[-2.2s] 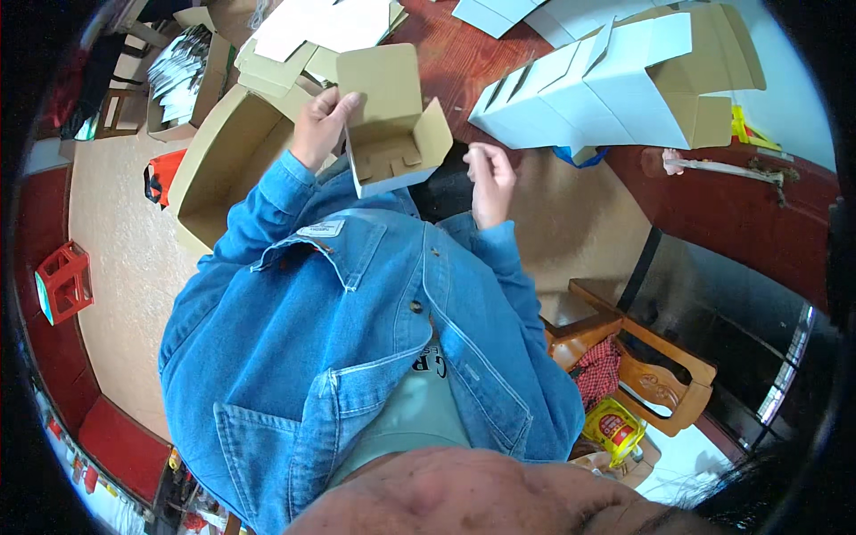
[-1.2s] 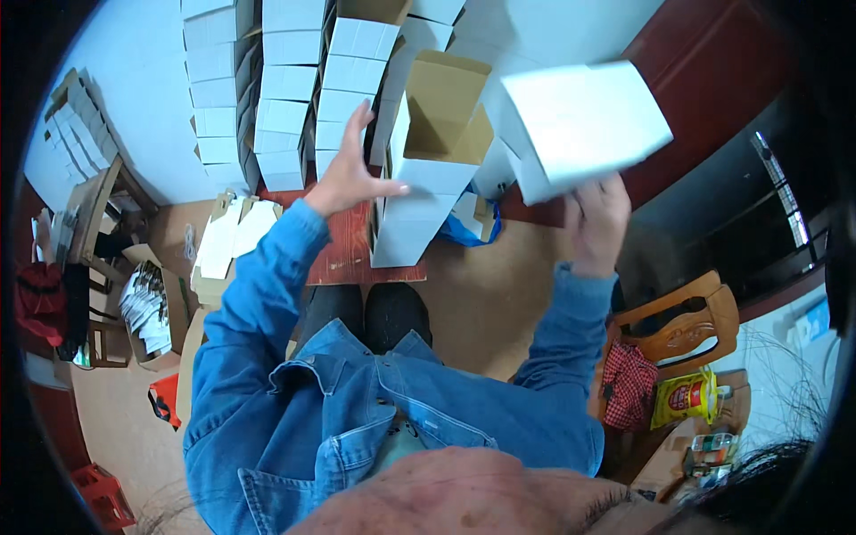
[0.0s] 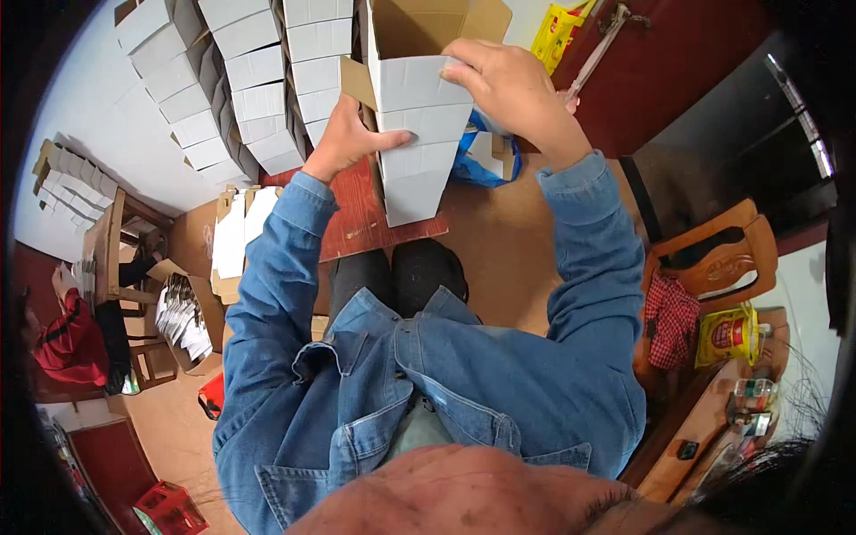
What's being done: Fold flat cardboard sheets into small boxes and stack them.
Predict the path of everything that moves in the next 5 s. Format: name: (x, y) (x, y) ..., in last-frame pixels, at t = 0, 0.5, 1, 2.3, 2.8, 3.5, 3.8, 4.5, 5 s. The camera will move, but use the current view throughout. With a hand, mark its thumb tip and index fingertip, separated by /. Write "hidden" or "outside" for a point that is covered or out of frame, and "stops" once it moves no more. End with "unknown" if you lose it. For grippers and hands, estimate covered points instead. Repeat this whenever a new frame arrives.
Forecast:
small white cardboard box: (428, 60) (428, 70) (449, 42) (425, 4) (415, 3) outside outside outside outside
stack of nested white boxes: (417, 163) (418, 160) (427, 152) (407, 94) (404, 88) (398, 77) stops
left hand: (411, 139)/(394, 86) (408, 135)/(374, 84) (417, 136)/(386, 71) (385, 174)/(375, 140) (373, 132)/(363, 99) (399, 54)/(370, 19) (388, 77)/(360, 43) (394, 88)/(366, 48) (389, 97)/(365, 59)
right hand: (449, 71)/(452, 61) (502, 99)/(517, 70) (423, 214)/(422, 177) (404, 136)/(407, 111) (409, 127)/(441, 90) (403, 67)/(432, 37) (404, 60)/(438, 24) (408, 30)/outside (405, 32)/outside

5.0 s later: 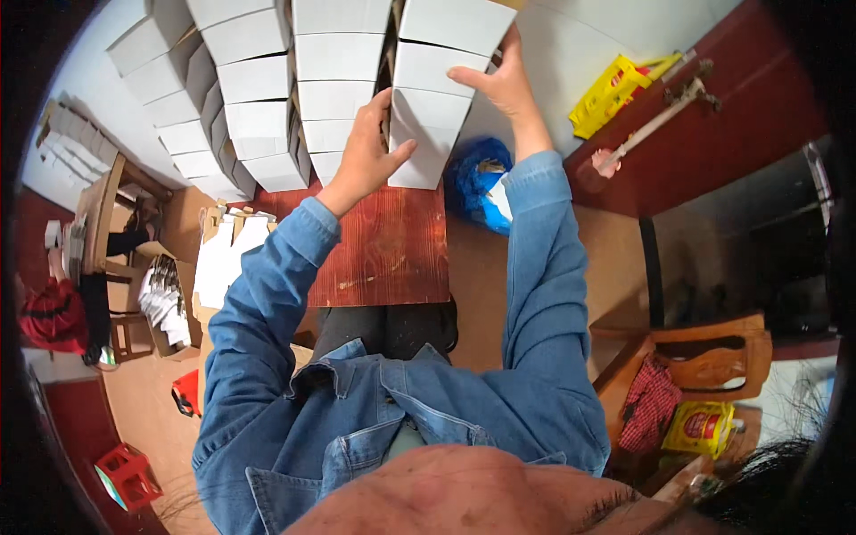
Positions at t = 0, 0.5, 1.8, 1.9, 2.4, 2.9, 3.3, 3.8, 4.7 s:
small white cardboard box: (456, 20) (455, 28) (458, 32) (460, 31) (471, 11) stops
left hand: (414, 145)/(394, 89) (402, 235)/(401, 191) (363, 349)/(361, 330) (362, 350)/(359, 331) (369, 355)/(367, 337) (387, 365)/(383, 345) (372, 360)/(370, 338) (334, 343)/(326, 323) (339, 282)/(331, 249)
right hand: (452, 66)/(494, 15) (458, 52)/(518, 6) (478, 22)/outside (485, 22)/outside (557, 80)/(545, 64) (455, 288)/(465, 281) (452, 335)/(451, 330) (466, 334)/(463, 326) (564, 75)/(562, 68)

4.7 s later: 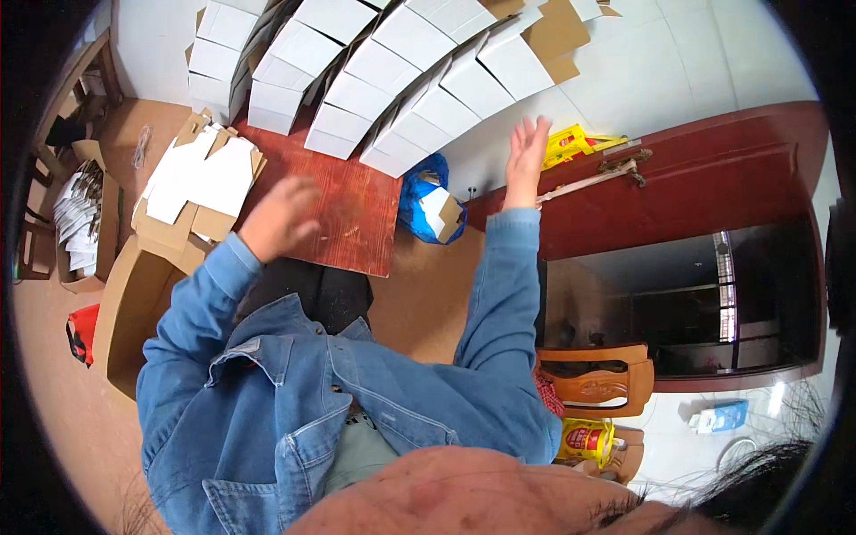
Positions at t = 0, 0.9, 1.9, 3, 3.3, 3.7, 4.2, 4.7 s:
white cardboard box blank: (225, 178) (225, 178) (218, 196) (321, 277) (329, 272) (313, 281) (310, 249) (306, 238)
left hand: (312, 225)/(319, 191) (210, 223)/(191, 194) (184, 200)/(181, 179) (289, 284)/(292, 259) (344, 316)/(358, 263) (308, 286)/(289, 271) (307, 253)/(273, 244) (312, 228)/(288, 184)
right hand: (547, 124)/(540, 117) (545, 102)/(530, 98) (385, 272)/(379, 267) (355, 277)/(351, 266) (354, 283)/(356, 270) (360, 269)/(360, 253) (354, 229)/(353, 212) (339, 223)/(340, 207)

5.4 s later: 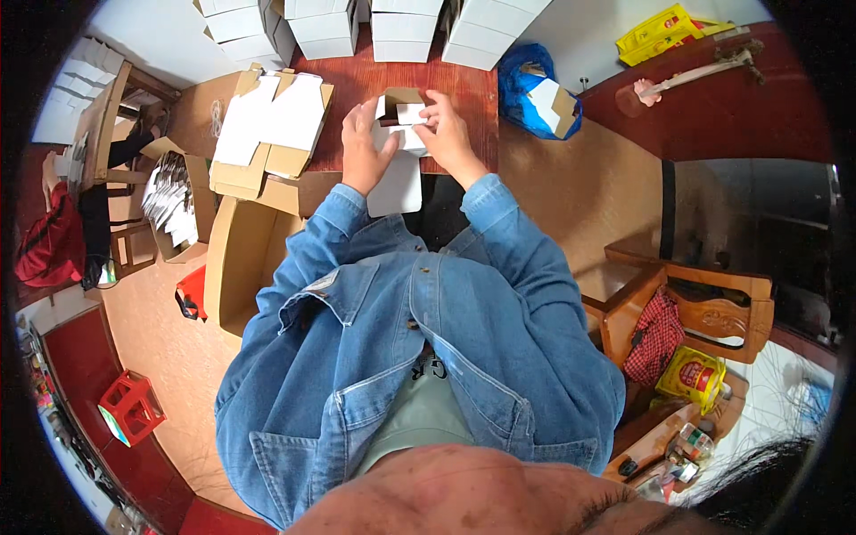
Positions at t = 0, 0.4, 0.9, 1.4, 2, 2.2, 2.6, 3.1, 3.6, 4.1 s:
white cardboard box blank: (401, 138) (399, 142) (402, 145) (402, 145) (405, 146) (412, 132) (418, 133) (446, 120) (448, 120) (476, 85)
left hand: (398, 137)/(376, 100) (405, 163)/(388, 125) (404, 171)/(380, 117) (407, 172)/(382, 126) (404, 172)/(384, 126) (384, 151)/(370, 123) (373, 139)/(381, 130) (400, 146)/(405, 131) (420, 161)/(419, 113) (444, 125)/(440, 73)
right hand: (416, 126)/(424, 99) (411, 127)/(416, 106) (409, 136)/(413, 114) (408, 147)/(409, 112) (420, 169)/(406, 133) (442, 118)/(448, 97) (478, 117)/(470, 130) (503, 134)/(495, 138) (477, 134)/(478, 137) (520, 89)/(523, 90)

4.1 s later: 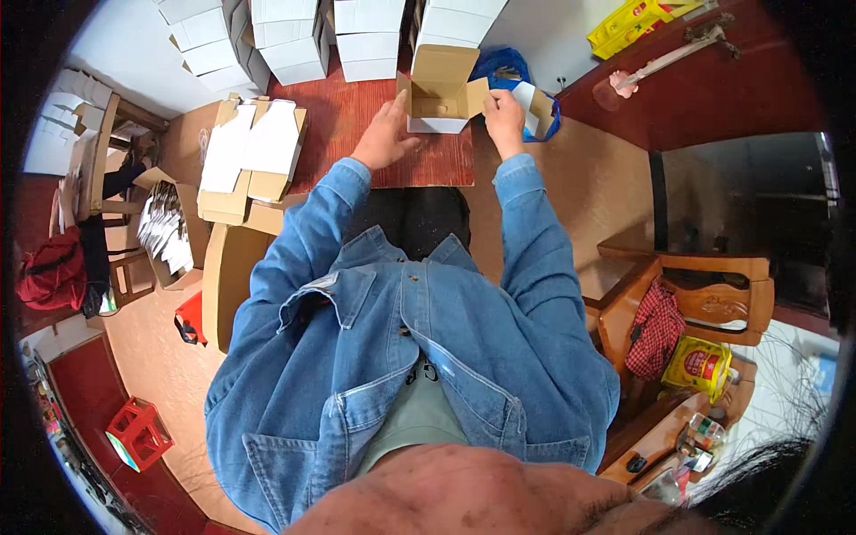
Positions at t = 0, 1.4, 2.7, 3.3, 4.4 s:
white cardboard box blank: (272, 139) (176, 168) (373, 183) (362, 193) (375, 197)
left hand: (416, 139)/(407, 89) (202, 174)/(200, 169) (366, 199)/(345, 197) (344, 199)/(335, 166) (374, 238)/(357, 179)
right hand: (488, 97)/(492, 97) (428, 232)/(424, 224) (420, 156)/(419, 165) (388, 172)/(390, 157) (392, 174)/(387, 159)

